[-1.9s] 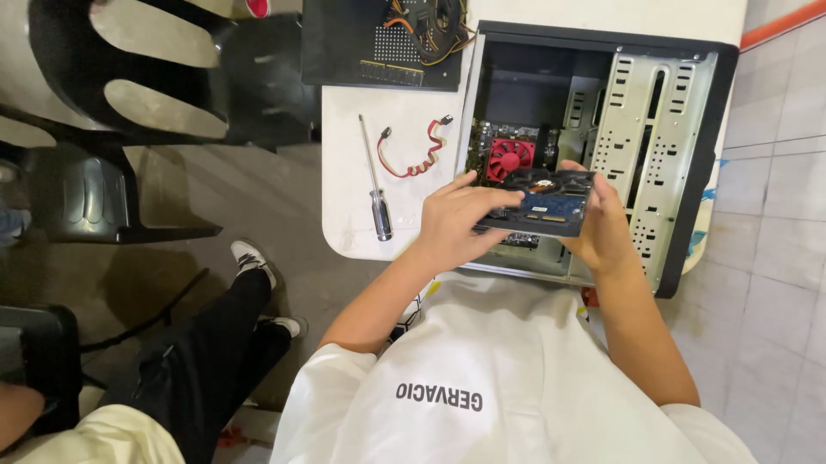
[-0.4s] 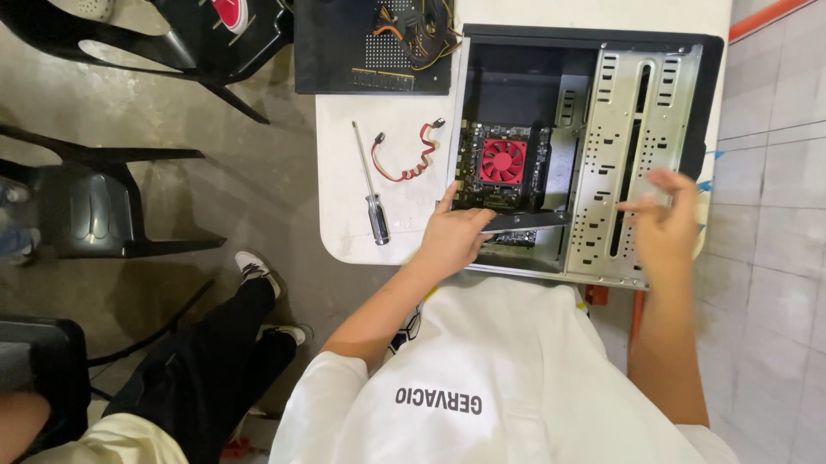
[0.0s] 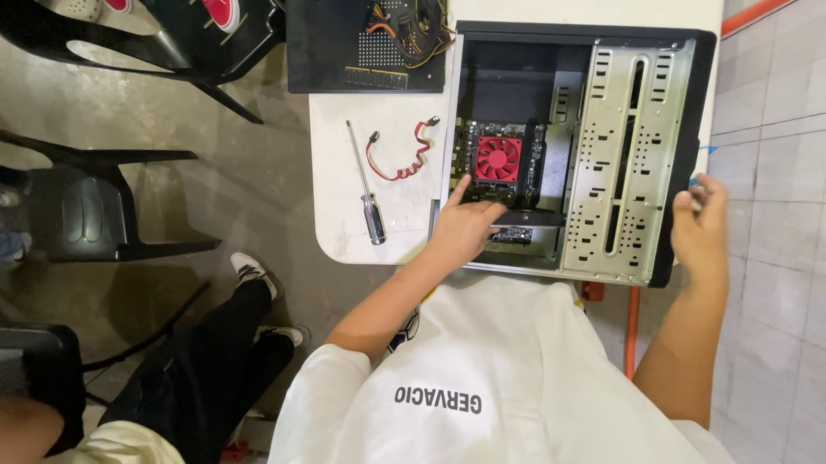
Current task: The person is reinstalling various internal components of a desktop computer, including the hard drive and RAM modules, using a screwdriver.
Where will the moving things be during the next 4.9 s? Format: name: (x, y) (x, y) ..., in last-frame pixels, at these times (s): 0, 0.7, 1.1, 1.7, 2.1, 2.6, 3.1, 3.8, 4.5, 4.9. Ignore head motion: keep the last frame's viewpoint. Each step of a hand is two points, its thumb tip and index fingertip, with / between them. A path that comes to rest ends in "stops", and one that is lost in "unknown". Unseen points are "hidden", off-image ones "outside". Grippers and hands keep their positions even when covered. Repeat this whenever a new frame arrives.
black hard drive: (516, 218) (523, 226) (524, 225) (525, 228) (531, 223) (534, 222) (535, 220) (535, 219) (532, 243) (543, 244)
left hand: (490, 227)/(499, 215) (508, 235)/(518, 215) (513, 234)/(523, 214) (510, 238)/(518, 221) (504, 230)/(516, 223) (506, 225)/(533, 212) (503, 225)/(532, 210) (500, 225)/(528, 217) (500, 248)/(526, 239) (518, 249)/(544, 236)
right hand: (684, 193)/(697, 177) (667, 194)/(693, 178) (667, 194)/(693, 177) (667, 194)/(692, 177) (666, 192)/(692, 175) (665, 193)/(691, 177) (666, 194)/(691, 178) (666, 192)/(690, 176) (666, 195)/(700, 173) (619, 255)/(617, 239)

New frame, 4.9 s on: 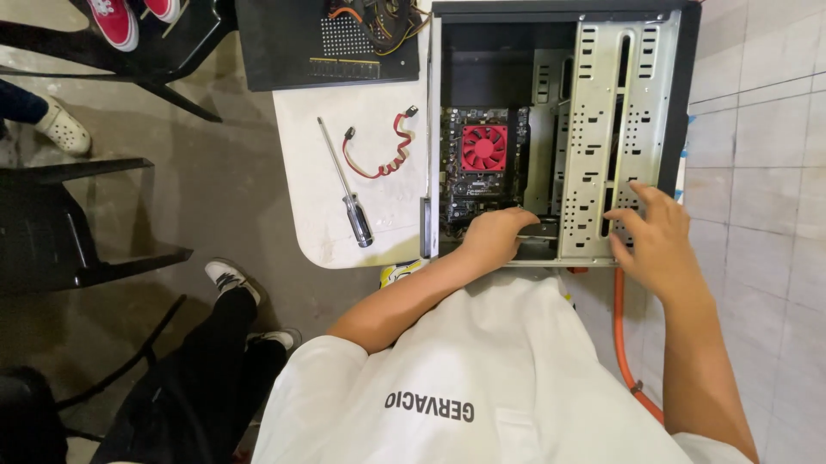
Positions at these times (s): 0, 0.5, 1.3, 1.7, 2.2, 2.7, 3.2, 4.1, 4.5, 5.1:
left hand: (512, 237)/(537, 221) (517, 241)/(539, 219) (542, 241)/(555, 224) (560, 243)/(564, 222) (557, 240)/(564, 221) (555, 243)/(562, 225) (555, 242)/(569, 226) (560, 236)/(568, 224) (552, 237)/(552, 218) (550, 238)/(549, 218)
right hand: (614, 235)/(611, 218) (609, 236)/(608, 223) (599, 245)/(607, 222) (597, 245)/(607, 224) (597, 244)/(607, 223) (600, 243)/(607, 221) stops

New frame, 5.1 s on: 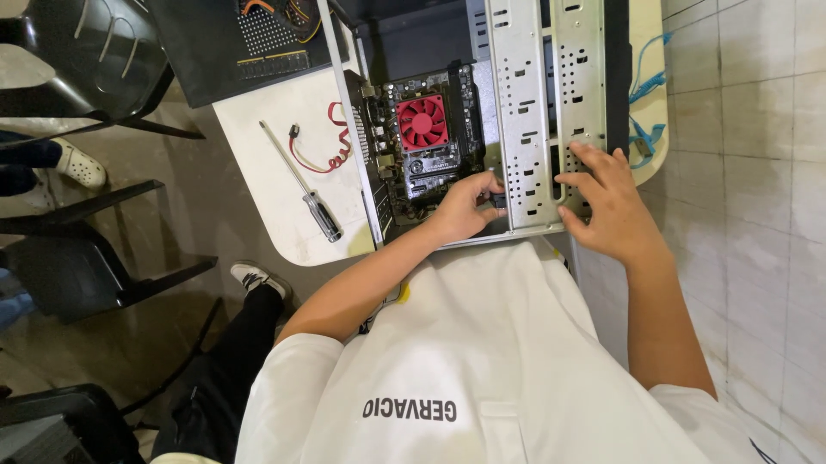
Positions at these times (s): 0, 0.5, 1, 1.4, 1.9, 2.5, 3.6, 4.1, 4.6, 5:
left hand: (505, 211)/(501, 190) (508, 218)/(503, 198) (511, 218)/(509, 200) (510, 218)/(508, 200) (509, 219)/(507, 195) (468, 224)/(469, 194) (292, 183)/(296, 168) (322, 54)/(330, 39) (324, 49)/(333, 43) (256, 251)/(256, 248)
right hand: (559, 208)/(557, 180) (557, 208)/(557, 179) (557, 208)/(556, 179) (558, 206)/(557, 192) (562, 205)/(557, 193) (560, 207)/(556, 194) (581, 198)/(566, 197) (575, 201)/(562, 204) (572, 203)/(559, 202) (320, 269)/(306, 255)

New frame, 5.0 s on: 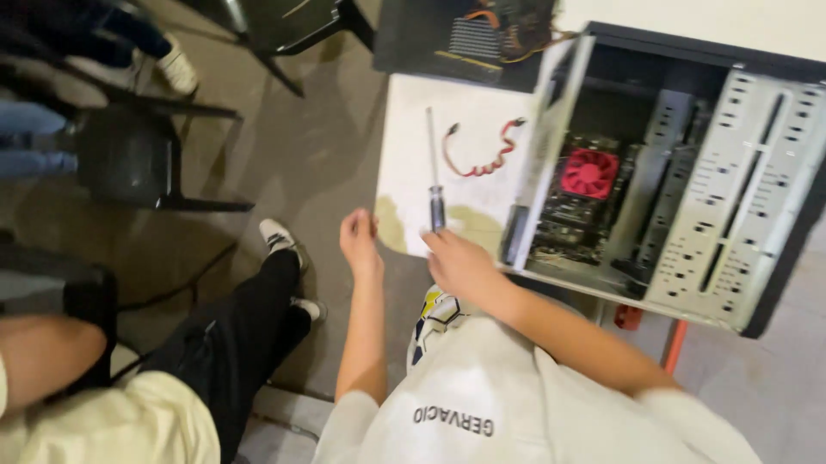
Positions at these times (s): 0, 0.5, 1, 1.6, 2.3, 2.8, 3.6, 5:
black-handled screwdriver: (436, 193) (427, 221) (698, 361) (727, 369) (700, 361) (711, 358) outside outside
small screw: hidden hidden (603, 263) (631, 276) (668, 292) (660, 272) (672, 289) hidden
left hand: (363, 213)/(362, 211) (352, 214)/(353, 205) (600, 254)/(604, 257) (708, 298)/(715, 307) (660, 272)/(669, 290) (658, 259)/(668, 270) (644, 269)/(713, 278) (647, 265)/(672, 256)
right hand: (429, 256)/(420, 237) (431, 254)/(424, 223) (695, 391)/(698, 360) (732, 391)/(718, 354) (704, 382)/(691, 346) (717, 387)/(702, 352) outside (777, 345)/(789, 311)

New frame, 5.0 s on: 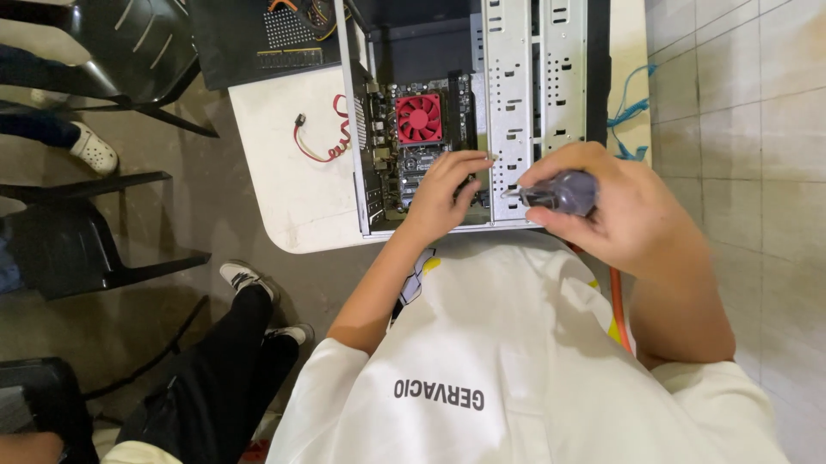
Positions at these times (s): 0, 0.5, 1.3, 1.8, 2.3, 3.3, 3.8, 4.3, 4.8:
black-handled screwdriver: (545, 195) (542, 199) (521, 231) (518, 232) (517, 202) (518, 222) (516, 209) (524, 210) (534, 204)
left hand: (477, 181)/(492, 165) (551, 223)/(549, 184) (487, 210)/(493, 190) (490, 211)/(496, 189) (493, 215)/(501, 195) (494, 215)/(500, 197) stops
right hand: (533, 215)/(532, 179) (554, 263)/(590, 166) (551, 254)/(496, 220) (548, 268)/(508, 234) (570, 238)/(536, 204) (560, 241)/(497, 233) (592, 243)/(531, 233) (578, 265)/(562, 220) (591, 258)/(603, 200)

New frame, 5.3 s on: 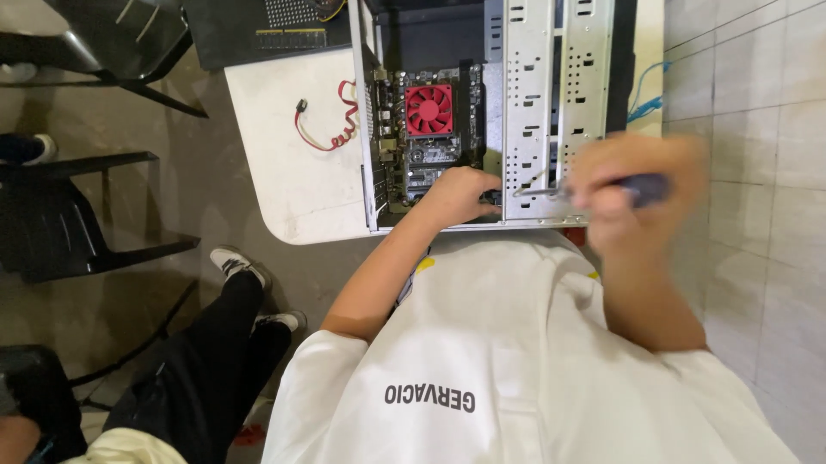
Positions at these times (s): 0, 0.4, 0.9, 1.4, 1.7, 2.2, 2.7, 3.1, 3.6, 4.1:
black-handled screwdriver: (574, 192) (581, 230) (556, 222) (557, 205) (588, 237) (560, 228) (571, 206) (584, 199) (585, 203) (588, 208)
right hand: (600, 181)/(580, 194) (597, 280)/(586, 286) (588, 265)/(572, 248) (666, 234)/(565, 213) (640, 308)/(608, 308) (620, 287)/(544, 246) (639, 234)/(596, 199) (626, 246)/(616, 281) (619, 272)/(594, 287) (625, 268)/(591, 263)

